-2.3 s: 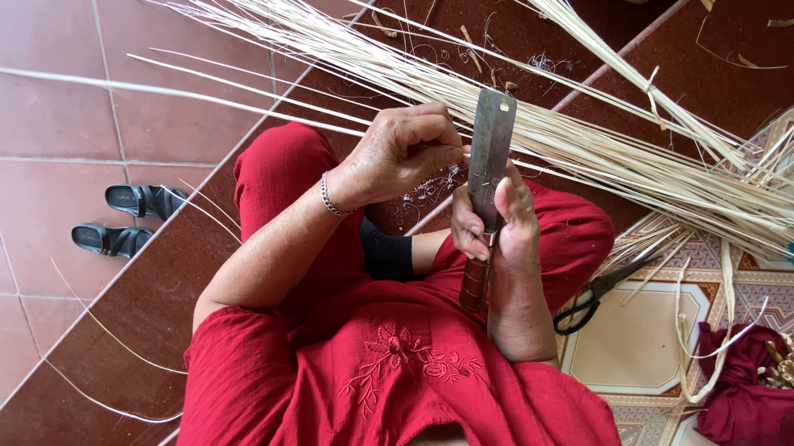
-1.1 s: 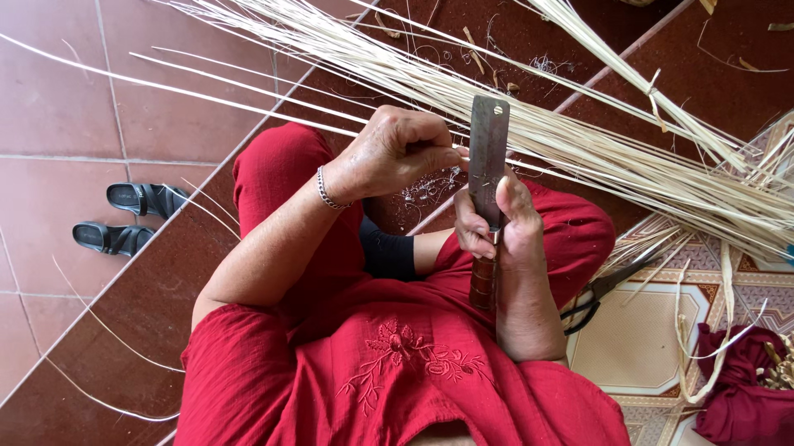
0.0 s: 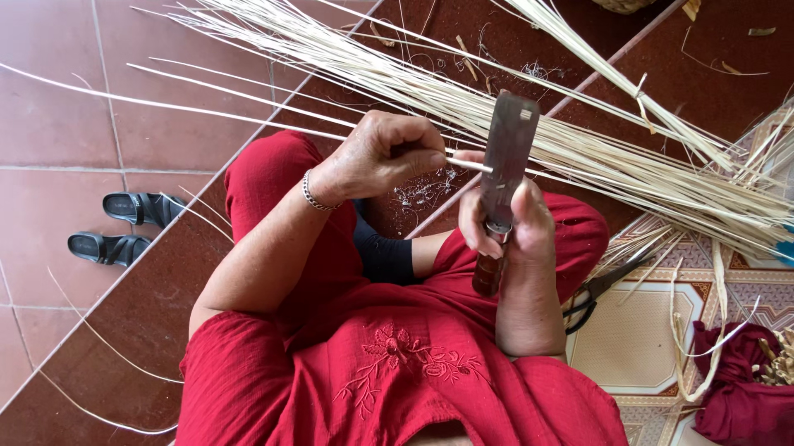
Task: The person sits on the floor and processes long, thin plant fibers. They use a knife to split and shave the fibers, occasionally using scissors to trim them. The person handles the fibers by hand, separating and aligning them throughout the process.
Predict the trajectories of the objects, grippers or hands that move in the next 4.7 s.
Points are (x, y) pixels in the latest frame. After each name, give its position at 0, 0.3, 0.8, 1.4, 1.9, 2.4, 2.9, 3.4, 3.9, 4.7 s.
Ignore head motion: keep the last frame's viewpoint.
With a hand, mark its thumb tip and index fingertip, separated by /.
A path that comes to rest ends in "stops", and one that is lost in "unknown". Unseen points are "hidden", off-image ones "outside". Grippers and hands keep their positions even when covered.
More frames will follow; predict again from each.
broad knife with wooden handle: (501, 183) (498, 186) (504, 184) (518, 192) (502, 200) (496, 200) (494, 201) (497, 196) (487, 197) (518, 297)
long pale fiber strip: (242, 119) (241, 113) (243, 123) (263, 121) (269, 127) (266, 125) (265, 133) (266, 144) (275, 153) (383, 161)
left hand: (441, 162)/(435, 159) (441, 162)/(433, 160) (451, 165)/(453, 157) (455, 160)/(451, 160) (457, 170)/(446, 167) (459, 171)/(442, 168) (467, 177)/(452, 171) (465, 172)/(445, 170) (466, 176)/(457, 176) (456, 265)/(455, 255)
right hand: (527, 187)/(456, 153) (528, 184)/(459, 160) (535, 180)/(465, 151) (550, 195)/(493, 144) (531, 198)/(476, 157) (524, 197)/(466, 163) (518, 198)/(473, 166) (530, 188)/(467, 165) (516, 188)/(463, 171) (566, 318)/(485, 292)

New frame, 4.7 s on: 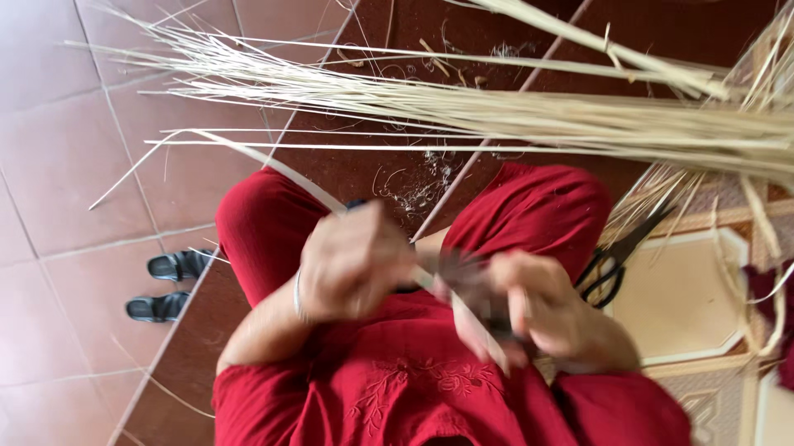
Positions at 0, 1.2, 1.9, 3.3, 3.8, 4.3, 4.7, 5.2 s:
broad knife with wooden handle: (478, 291) (557, 407) (590, 159) (483, 188) (506, 145) (516, 118) (523, 93) (509, 103)
long pale fiber strip: (316, 192) (352, 242) (427, 258) (442, 181) (412, 156) (403, 144) (397, 157) (426, 101)
left hand: (417, 272)/(412, 262) (426, 378)/(422, 349) (409, 261)/(411, 255) (396, 171)/(389, 170) (397, 153)/(384, 151) (376, 138)/(375, 136) (362, 124)/(363, 124) (363, 104)/(363, 103)
right hand: (524, 303)/(448, 293) (611, 377)/(510, 396) (618, 142)/(552, 153) (509, 181)/(463, 175) (531, 123)/(486, 131) (538, 88)/(498, 93) (543, 57)/(508, 67) (531, 73)/(491, 75)

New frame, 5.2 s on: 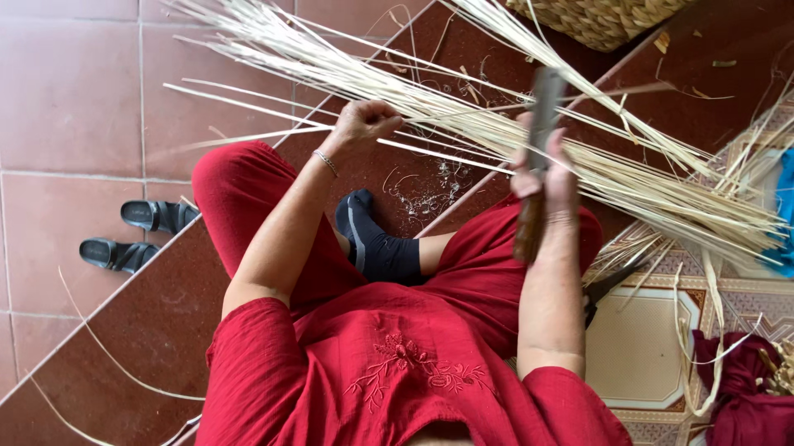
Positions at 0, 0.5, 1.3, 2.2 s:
broad knife with wooden handle: (538, 155) (483, 185) (456, 396) (559, 296)
long pale fiber strip: (459, 134) (490, 157) (355, 267) (448, 288)
left hand: (401, 121)/(401, 120) (455, 156)/(451, 152) (432, 414)/(432, 360) (442, 283)/(436, 270)
right hand: (566, 134)/(527, 127) (497, 172)/(472, 166) (440, 412)/(428, 393) (546, 330)/(586, 308)

